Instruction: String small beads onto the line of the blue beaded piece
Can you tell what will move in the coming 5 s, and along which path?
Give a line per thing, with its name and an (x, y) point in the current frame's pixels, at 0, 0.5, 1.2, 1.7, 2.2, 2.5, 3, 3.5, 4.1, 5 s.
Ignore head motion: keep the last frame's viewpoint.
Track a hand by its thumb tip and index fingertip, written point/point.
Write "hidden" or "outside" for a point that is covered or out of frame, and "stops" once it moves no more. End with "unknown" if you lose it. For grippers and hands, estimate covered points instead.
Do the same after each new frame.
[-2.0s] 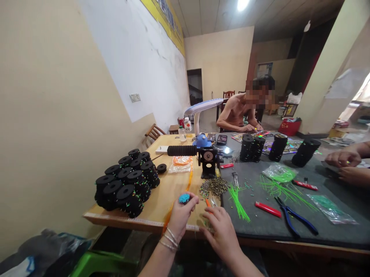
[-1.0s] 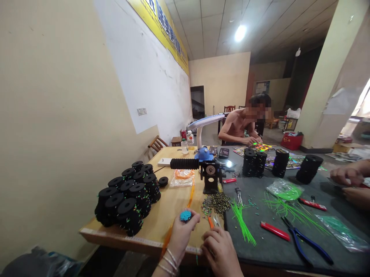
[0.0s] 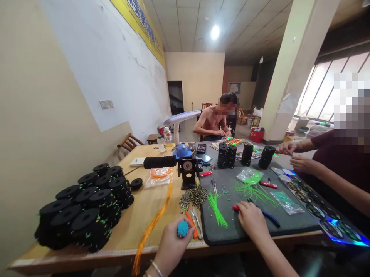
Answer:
blue beaded piece: (183, 229) (189, 232) (191, 230) (192, 230) (194, 229) (194, 229) (192, 229) (187, 229) stops
red lighter: (237, 208) (219, 230) (217, 234) (216, 229) (213, 227) (212, 227) (226, 216) (242, 215) stops
left hand: (194, 228)/(191, 233) (199, 232)/(198, 236) (198, 231)/(199, 234) (202, 231)/(200, 235) (203, 231)/(202, 234) (204, 232)/(202, 235) (204, 232)/(201, 235) (205, 227)/(200, 233) (202, 226)/(197, 233) (192, 229)/(191, 238)
right hand: (242, 209)/(236, 206) (210, 231)/(207, 222) (208, 235)/(203, 225) (213, 213)/(212, 237) (210, 214)/(211, 238) (210, 214)/(211, 238) (224, 211)/(226, 226) (214, 218)/(212, 219) (206, 217)/(203, 213) (191, 225)/(194, 233)

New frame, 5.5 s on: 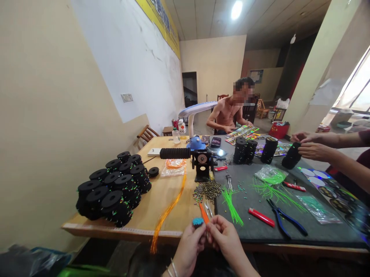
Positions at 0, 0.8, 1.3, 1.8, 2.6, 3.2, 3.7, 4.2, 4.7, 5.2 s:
blue beaded piece: (198, 222) (196, 223) (197, 224) (196, 224) (194, 228) (183, 212) (168, 198) (186, 212) (183, 193) (183, 191)
left hand: (207, 222)/(204, 230) (205, 222)/(203, 231) (208, 226)/(205, 232) (207, 227)/(206, 230) (206, 229)/(202, 235) (193, 206)/(194, 211) (180, 193)/(180, 199) (201, 210)/(196, 216) (195, 193)/(191, 195) (196, 190)/(192, 194)
right hand: (206, 221)/(209, 227) (206, 231)/(207, 225) (208, 229)/(208, 223) (210, 233)/(208, 225) (208, 232)/(206, 226) (195, 232)/(198, 243) (199, 224)/(203, 237) (197, 216)/(196, 227) (195, 211)/(195, 222) (196, 213)/(196, 224)

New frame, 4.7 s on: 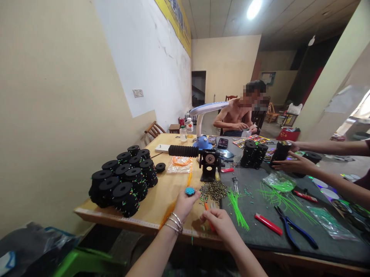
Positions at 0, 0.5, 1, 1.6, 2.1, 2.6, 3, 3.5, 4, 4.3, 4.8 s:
blue beaded piece: (190, 191) (190, 189) (202, 207) (221, 198) (251, 199) (252, 201) (254, 203) (244, 191) (201, 204) (194, 207) (194, 207)
left hand: (202, 192)/(198, 194) (203, 190)/(198, 193) (217, 211)/(210, 212) (230, 205)/(229, 206) (251, 206)/(249, 203) (252, 204)/(249, 201) (253, 206)/(252, 203) (248, 198)/(247, 198) (217, 210)/(213, 207) (209, 212)/(206, 208) (209, 211)/(206, 209)
right hand: (202, 211)/(200, 221) (202, 213)/(201, 223) (213, 214)/(215, 221) (218, 213)/(219, 221) (216, 216)/(216, 220) (216, 217)/(216, 221) (217, 218)/(217, 222) (215, 216)/(216, 221) (219, 216)/(220, 223) (212, 216)/(214, 223) (208, 216)/(212, 223)

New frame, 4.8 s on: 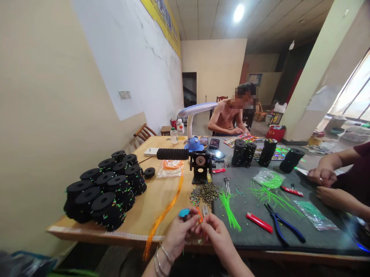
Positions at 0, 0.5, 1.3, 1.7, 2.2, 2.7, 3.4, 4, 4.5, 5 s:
blue beaded piece: (184, 213) (186, 214) (184, 213) (187, 220) (188, 227) (189, 229) (191, 232) (186, 223) (182, 218) (198, 232)
left hand: (199, 216)/(197, 213) (200, 217)/(198, 214) (200, 213)/(198, 214) (202, 221)/(201, 218) (203, 229)/(199, 229) (205, 231)/(200, 230) (206, 233)/(203, 233) (202, 225)/(196, 226) (193, 214)/(191, 213) (207, 231)/(210, 225)
right hand: (199, 222)/(203, 228) (200, 219)/(202, 227) (202, 220)/(200, 220) (205, 218)/(207, 226) (208, 220)/(210, 228) (204, 232)/(207, 241) (206, 232)/(208, 239) (209, 232)/(212, 236) (210, 228)/(214, 235) (208, 223)/(211, 230)

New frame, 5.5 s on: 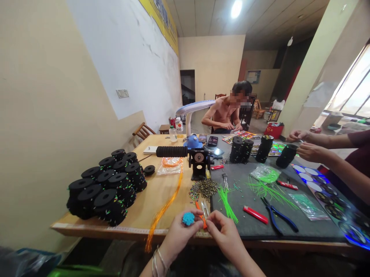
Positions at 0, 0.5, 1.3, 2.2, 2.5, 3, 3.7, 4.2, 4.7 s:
blue beaded piece: (188, 219) (189, 220) (192, 227) (190, 223) (182, 219) (173, 219) (180, 220) (184, 221) (189, 222)
orange-handled needle tool: (201, 215) (201, 215) (201, 215) (201, 215) (201, 215) (193, 212) (194, 225) (198, 223) (200, 223)
left hand: (204, 221)/(201, 215) (204, 221)/(198, 223) (202, 222)/(204, 224) (203, 223)/(200, 226) (195, 218)/(193, 222) (187, 216)/(186, 220) (193, 216)/(190, 224) (196, 219)/(194, 224) (201, 220)/(198, 228)
right hand: (205, 220)/(207, 227) (207, 220)/(209, 228) (203, 220)/(205, 231) (204, 220)/(207, 228) (206, 214)/(206, 215) (201, 205)/(204, 210) (203, 224)/(203, 227) (203, 225)/(200, 221) (205, 227)/(201, 223)

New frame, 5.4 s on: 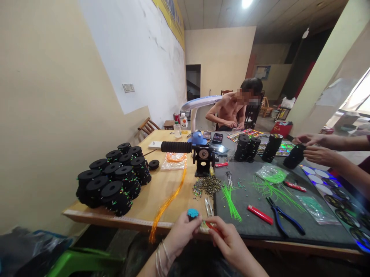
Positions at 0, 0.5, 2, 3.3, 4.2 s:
blue beaded piece: (193, 213) (203, 225) (198, 222) (199, 234) (190, 223)
orange-handled needle tool: (211, 226) (215, 227) (219, 231) (224, 246) (216, 212)
left hand: (205, 214)/(199, 222) (201, 223)/(205, 223) (212, 225)/(208, 225) (214, 236)/(212, 237) (206, 225)/(203, 227)
right hand: (210, 229)/(204, 224) (210, 225)/(207, 228) (216, 229)/(219, 239) (221, 245)/(227, 255) (232, 209)/(229, 199)

